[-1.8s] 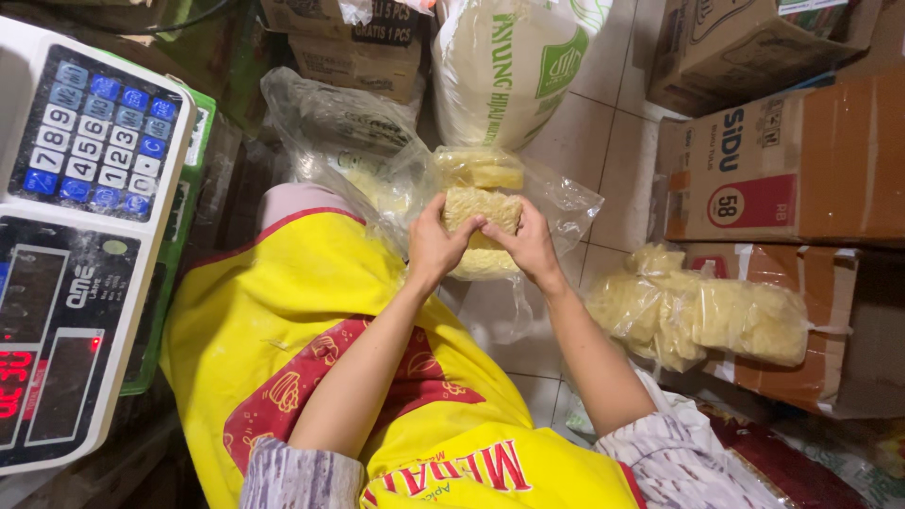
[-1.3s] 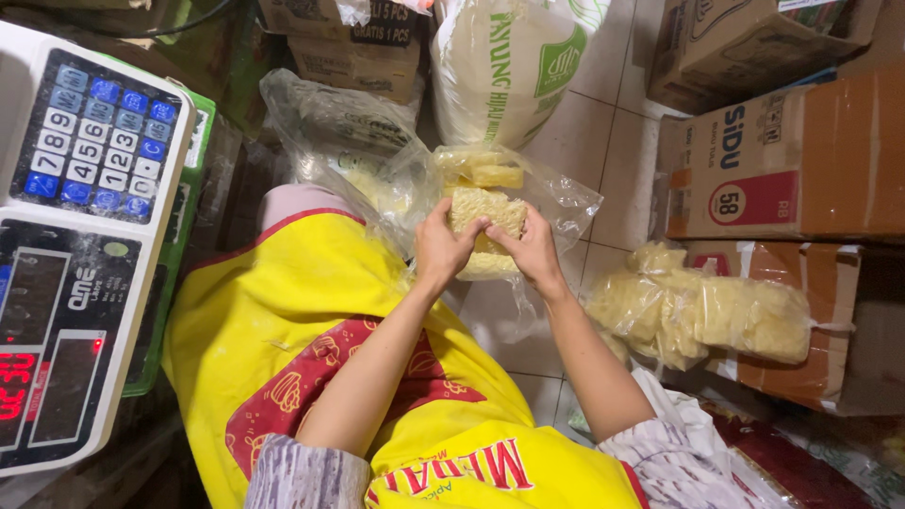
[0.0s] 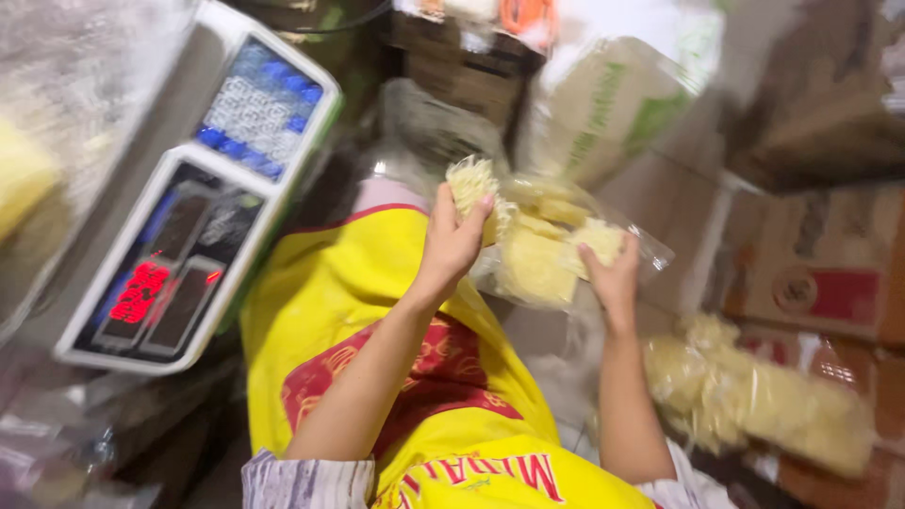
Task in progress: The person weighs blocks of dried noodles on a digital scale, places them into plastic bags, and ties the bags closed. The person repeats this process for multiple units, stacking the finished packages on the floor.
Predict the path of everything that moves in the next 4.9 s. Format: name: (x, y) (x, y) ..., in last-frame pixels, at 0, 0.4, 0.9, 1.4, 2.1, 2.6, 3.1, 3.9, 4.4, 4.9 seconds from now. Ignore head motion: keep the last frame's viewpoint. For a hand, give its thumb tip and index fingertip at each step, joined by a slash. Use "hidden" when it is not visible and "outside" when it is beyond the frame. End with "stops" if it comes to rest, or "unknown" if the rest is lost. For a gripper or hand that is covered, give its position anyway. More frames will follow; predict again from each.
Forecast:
small dried noodle piece: (471, 185) (305, 222) outside outside outside stops
small dried noodle piece: (597, 243) (448, 221) (185, 202) (230, 188) (251, 244) (329, 224) (552, 237) hidden hidden hidden
left hand: (486, 201)/(472, 191) (321, 223)/(302, 205) outside outside (250, 277)/(218, 254) (311, 257)/(297, 239) (465, 278)/(459, 252) (405, 264)/(413, 289) (199, 327)/(204, 323) (137, 377)/(140, 367)
right hand: (579, 243)/(607, 227) (437, 227)/(458, 189) (179, 218)/(178, 146) (219, 196)/(228, 133) (246, 254)/(248, 202) (324, 239)/(335, 197) (544, 236)/(565, 216) (489, 210)/(496, 250) (311, 330)/(305, 305) (246, 318)/(229, 311)

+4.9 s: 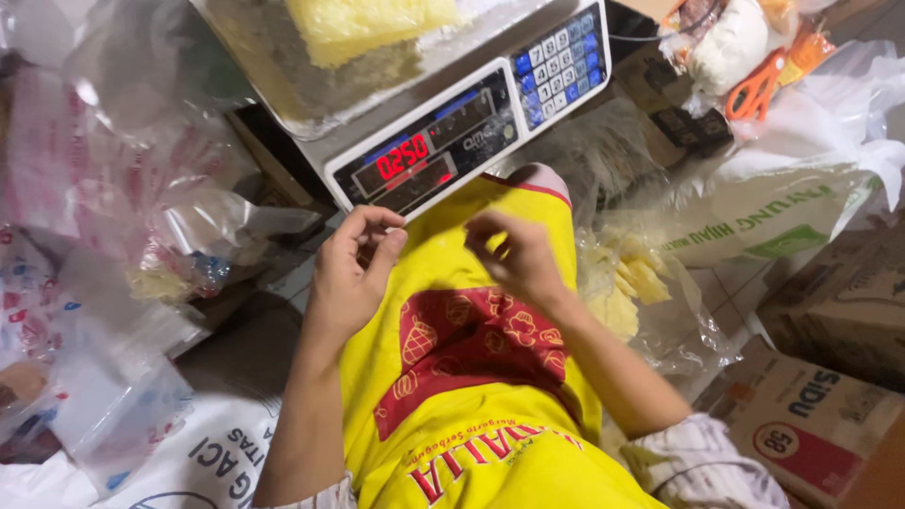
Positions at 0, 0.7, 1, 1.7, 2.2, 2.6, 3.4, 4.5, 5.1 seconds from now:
clear plastic bag: hidden hidden hidden hidden hidden (140, 209) (16, 389) (84, 357) (91, 339)
pink-printed pack of plastic bags: (113, 163) (113, 163) (113, 163) (101, 165) (69, 192) (78, 159) (4, 166) outside outside
left hand: (401, 234)/(399, 226) (313, 253)/(307, 245) (175, 176)/(152, 171) (180, 134)/(183, 159) (161, 210)/(166, 230) (122, 292)/(119, 303) outside (77, 340)/(10, 334) (66, 365)/(61, 354)
right hand: (473, 238)/(471, 224) outside (300, 143)/(287, 127) (228, 205)/(219, 192) (186, 207)/(178, 196) (226, 84)/(228, 100) (111, 21)/(132, 8) (92, 376)/(103, 321) (161, 301)/(54, 283)

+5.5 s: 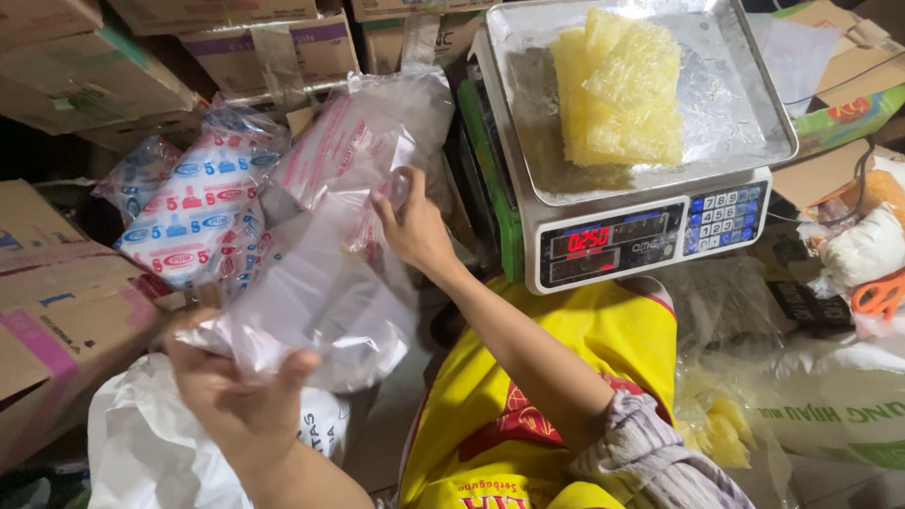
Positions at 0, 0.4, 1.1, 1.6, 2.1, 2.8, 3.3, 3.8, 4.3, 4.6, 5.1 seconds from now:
clear plastic bag: (318, 304) (366, 310) (407, 316) (432, 355) (421, 385) (440, 314) (459, 324) (508, 302) (673, 311) (716, 239) (671, 326)
clear plastic bag: hidden hidden hidden hidden hidden hidden hidden (435, 304) (385, 185) (410, 119) (306, 90)
pink-printed pack of plastic bags: (353, 156) (349, 161) (337, 171) (341, 162) (446, 164) stops
left hand: (300, 341)/(241, 323) (379, 293)/(315, 274) (378, 321)/(383, 309) (417, 356)/(406, 347) (404, 361)/(382, 347) (438, 319)/(414, 318) (424, 319)/(410, 319) (370, 313)/(360, 318) (316, 161)/(315, 148) (326, 77)/(326, 75) (248, 98)/(262, 100)
right hand: (376, 202)/(405, 167) (387, 192)/(401, 171) (370, 170)/(374, 173) (371, 140)/(393, 142) (462, 335)/(452, 333) (443, 336)/(468, 327) (486, 342)/(479, 300) (631, 306)/(657, 282) (788, 345)/(773, 310) (762, 351)/(775, 325) (779, 369)/(814, 361)

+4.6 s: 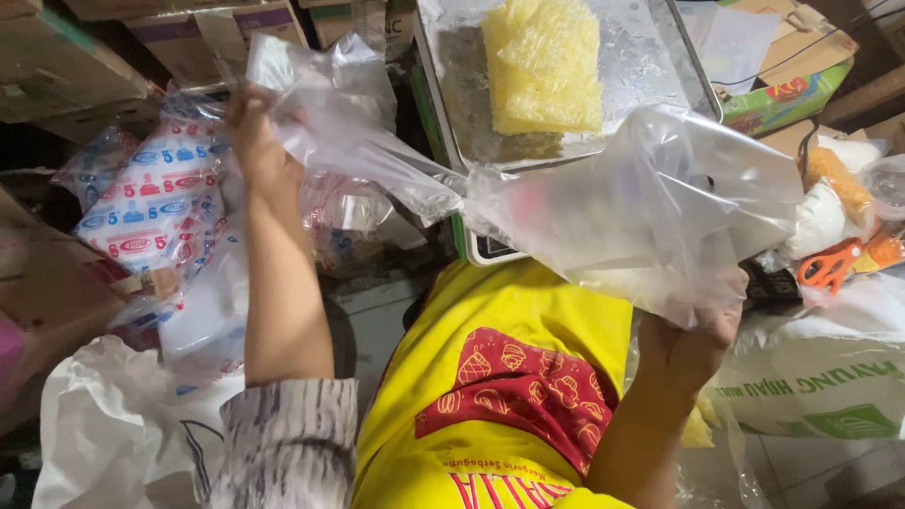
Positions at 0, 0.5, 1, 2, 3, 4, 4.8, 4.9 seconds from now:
small dried noodle piece: (534, 55) (534, 55) (534, 55) hidden hidden (498, 22) (488, 307) (497, 296)
clear plastic bag: (651, 212) (616, 301) (553, 301) (525, 308) (507, 295) (506, 319) (474, 317) (476, 315)
clear plastic bag: (346, 127) (242, 111) (297, 117) stops
left hand: (260, 95)/(261, 92) (186, 123)/(203, 124) (537, 297)/(539, 270) (433, 257)/(450, 264) (461, 321)/(467, 255) (440, 322)/(464, 285) (436, 318)/(458, 260) (434, 316)/(456, 260)
right hand: (705, 315)/(715, 289) (719, 330)/(748, 317) (588, 310)/(591, 282) (645, 293)/(629, 264) (541, 342)/(561, 276) (488, 26)/outside (500, 315)/(489, 294) (509, 298)/(501, 275)

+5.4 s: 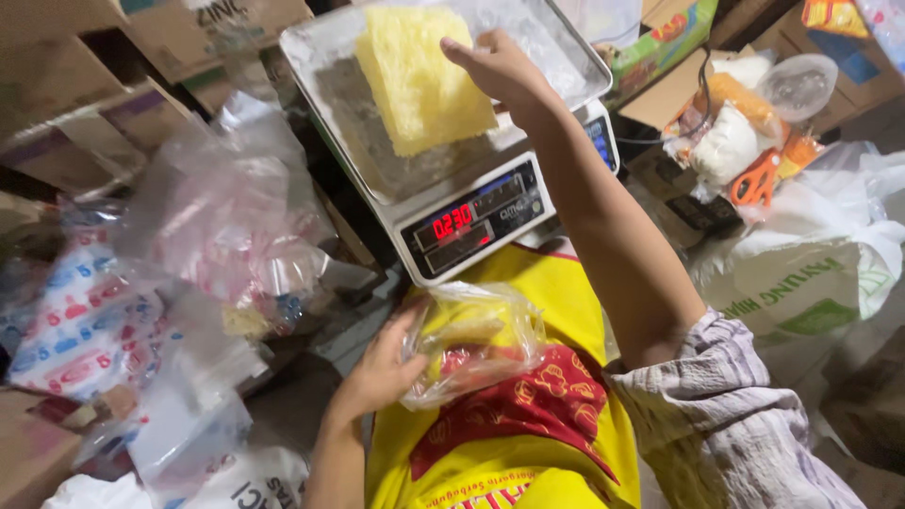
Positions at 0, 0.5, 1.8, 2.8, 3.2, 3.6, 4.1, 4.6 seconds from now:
stack of dried noodle blocks: (424, 78) (421, 84) (434, 349) (450, 342) (475, 322) (461, 316) (464, 325) (477, 330)
clear plastic bag: (474, 342) (474, 339) (430, 349) (446, 337) (468, 320) (460, 316) (471, 323) (477, 330)
left hand: (424, 353)/(420, 303) (421, 353)/(423, 302) (378, 340)/(393, 297) (394, 346)/(357, 282) (398, 320)/(346, 267) (486, 364)/(491, 311) (499, 350)/(484, 268) (477, 358)/(479, 282)
right hand: (443, 48)/(474, 51) (427, 66)/(451, 79) (490, 382)/(476, 325) (484, 377)/(472, 309) (571, 363)/(580, 346) (530, 386)/(491, 300) (503, 314)/(489, 316) (498, 354)/(490, 343)

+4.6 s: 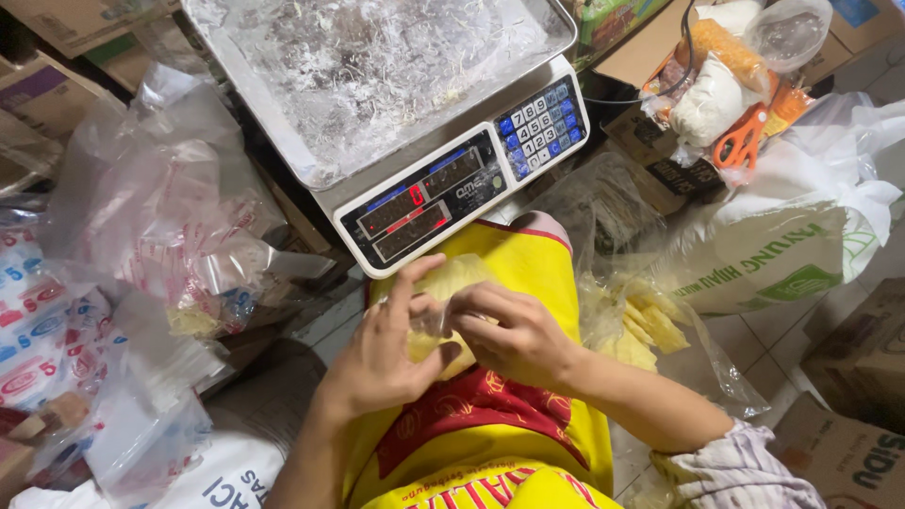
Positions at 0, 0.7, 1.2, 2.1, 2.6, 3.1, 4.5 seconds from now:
stack of dried noodle blocks: (441, 308) (439, 298) (454, 307) (458, 307) (448, 326) (453, 313) (442, 301)
left hand: (444, 336)/(439, 258) (397, 308)/(390, 307) (407, 293)/(410, 331) (440, 294)/(441, 291) (452, 317)/(438, 283) (446, 314)/(442, 307) (452, 310)/(452, 289)
right hand: (465, 330)/(456, 320) (477, 322)/(500, 315) (471, 322)/(476, 339) (460, 315)/(446, 283) (455, 291)/(455, 277) (459, 290)/(468, 263) (470, 316)/(487, 294)

